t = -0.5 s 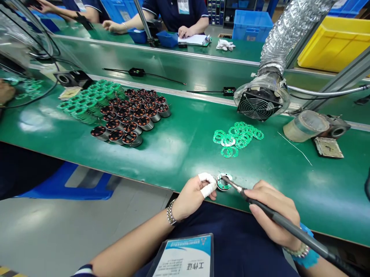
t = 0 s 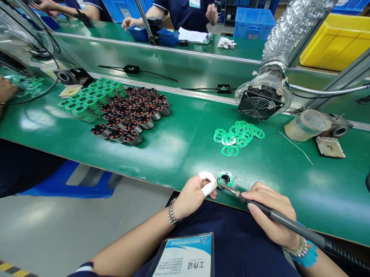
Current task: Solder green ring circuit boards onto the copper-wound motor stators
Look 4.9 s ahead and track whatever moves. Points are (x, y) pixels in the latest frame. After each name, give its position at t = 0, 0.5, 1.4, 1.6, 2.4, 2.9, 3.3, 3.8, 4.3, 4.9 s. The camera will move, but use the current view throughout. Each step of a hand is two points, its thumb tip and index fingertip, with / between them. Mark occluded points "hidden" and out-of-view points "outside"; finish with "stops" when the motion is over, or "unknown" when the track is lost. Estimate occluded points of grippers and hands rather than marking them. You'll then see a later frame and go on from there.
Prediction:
soldering iron: (268, 212) (250, 190) (245, 186) (246, 187) (244, 187) (244, 187) (244, 188) (245, 188) (243, 190) (240, 189)
left hand: (219, 183)/(216, 187) (220, 183)/(216, 187) (216, 190)/(217, 187) (210, 189)/(215, 186) (215, 186)/(214, 188) (217, 188)/(215, 189) (216, 187)/(216, 187) (214, 196)/(222, 190) (215, 179)/(217, 181) (211, 185)/(213, 182)
right hand: (250, 204)/(241, 199) (233, 191)/(233, 175) (228, 189)/(228, 175) (229, 189)/(228, 176) (229, 189)/(228, 178) (229, 189)/(228, 178) (228, 189)/(228, 178) (229, 189)/(228, 178) (226, 194)/(229, 178) (226, 192)/(226, 181)

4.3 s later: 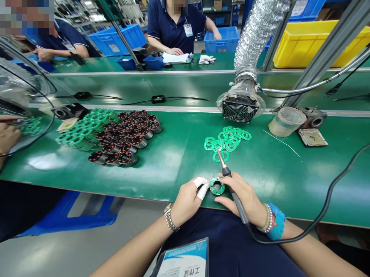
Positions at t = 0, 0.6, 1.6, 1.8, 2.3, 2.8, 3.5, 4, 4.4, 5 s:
soldering iron: (232, 192) (230, 191) (230, 192) (229, 191) (239, 190) (235, 189) (235, 189) (234, 190) (232, 192) (288, 148)
left hand: (207, 185)/(211, 187) (204, 192)/(207, 189) (211, 187)/(207, 190) (213, 185)/(206, 185) (210, 191)/(210, 196) (209, 192)/(211, 188) (209, 190)/(211, 189) (214, 186)/(209, 189) (206, 200)/(215, 189) (222, 196)/(222, 179)
right hand: (218, 198)/(218, 182) (218, 196)/(215, 185) (218, 195)/(215, 186) (218, 195)/(215, 186) (224, 196)/(221, 181) (222, 194)/(219, 182) (222, 194)/(220, 182) (221, 194)/(219, 183) (221, 193)/(218, 183) (270, 143)/(275, 132)

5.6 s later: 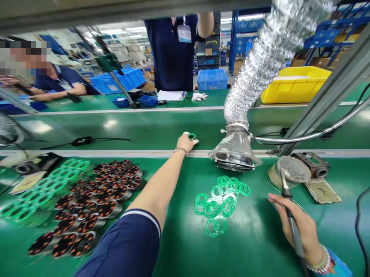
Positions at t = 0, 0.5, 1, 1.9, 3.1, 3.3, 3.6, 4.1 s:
soldering iron: (291, 215) (260, 198) (252, 214) outside outside outside outside outside
motor stator with green ring board: (191, 137) (114, 218) stops
copper-wound motor stator: (136, 183) (136, 183) (136, 183) hidden outside outside outside outside
green ring circuit board: hidden hidden hidden (238, 269) outside outside outside outside
pile of green ring circuit boards: (221, 200) (228, 200) (232, 211) (217, 216) stops
left hand: (198, 141)/(190, 136) (220, 230)/(216, 194) (233, 232)/(236, 196) unknown
right hand: (276, 208)/(273, 200) (248, 200)/(254, 185) (240, 216)/(243, 199) outside/(232, 268) outside outside outside outside

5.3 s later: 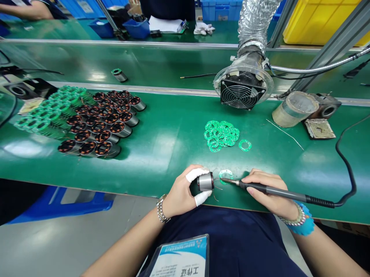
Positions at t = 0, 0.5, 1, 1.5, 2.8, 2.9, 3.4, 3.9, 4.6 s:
soldering iron: (264, 189) (266, 188) (263, 192) (264, 190) outside (351, 155) (260, 188) (256, 183) (223, 186)
green ring circuit board: (226, 176) (226, 176) (226, 176) (226, 176) (226, 176) (226, 176) (237, 179) (230, 175) (212, 182)
left hand: (209, 190)/(210, 174) (209, 190)/(211, 174) (209, 191)/(211, 174) (209, 191)/(211, 174) (209, 189)/(210, 175) (208, 190)/(210, 175) (212, 198)/(210, 177) (214, 198)/(209, 177) (212, 196)/(206, 174)
right hand: (248, 187)/(242, 185) (250, 186)/(245, 183) (248, 191)/(241, 187) (250, 189)/(243, 186) (351, 138)/(350, 136) (342, 142)/(341, 139) (248, 188)/(241, 181) (230, 184)/(235, 166) (205, 198)/(204, 177)

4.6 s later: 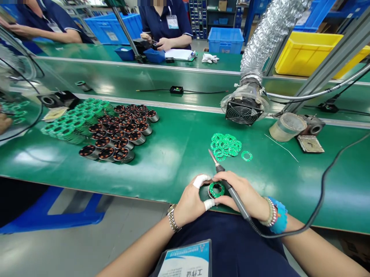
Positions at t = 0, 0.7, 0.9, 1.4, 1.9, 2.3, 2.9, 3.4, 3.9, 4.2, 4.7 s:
soldering iron: (230, 189) (234, 188) (244, 192) (240, 193) (243, 191) (226, 192) (224, 193) (251, 203) (252, 203) (252, 202) (243, 195)
left hand: (219, 200)/(213, 180) (211, 199)/(216, 194) (213, 200)/(216, 195) (216, 203)/(218, 195) (212, 193)/(210, 192) (213, 192)/(208, 193) (213, 192)/(209, 193) (212, 189)/(208, 192) stops
right hand: (214, 200)/(214, 180) (218, 202)/(218, 180) (230, 190)/(226, 183) (231, 190)/(225, 183) (229, 188)/(224, 180) (216, 189)/(209, 186) (215, 191)/(207, 185) (236, 200)/(228, 191) (238, 201)/(229, 196) (238, 200)/(230, 194) (230, 195)/(223, 187)

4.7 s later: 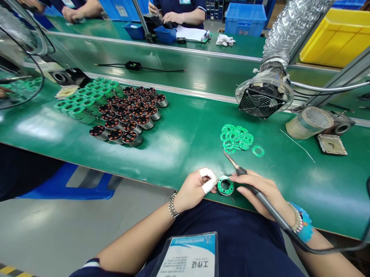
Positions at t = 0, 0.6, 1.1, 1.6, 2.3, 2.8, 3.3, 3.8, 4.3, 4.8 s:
soldering iron: (256, 192) (250, 193) (237, 193) (275, 210) (255, 196) (248, 194) (240, 193) (277, 212) (278, 214) (279, 215)
left hand: (221, 181)/(216, 184) (224, 187)/(220, 189) (225, 186)/(220, 188) (224, 186)/(219, 189) (223, 185)/(219, 187) (221, 191)/(221, 192) (226, 187)/(222, 189) (225, 188)/(220, 192) stops
right hand: (241, 190)/(234, 182) (233, 190)/(231, 177) (230, 187)/(221, 180) (256, 203)/(247, 196) (242, 193)/(235, 183) (231, 194)/(234, 179) (230, 188)/(223, 183) (259, 204)/(252, 193) (260, 208)/(250, 202) (261, 210)/(252, 204)

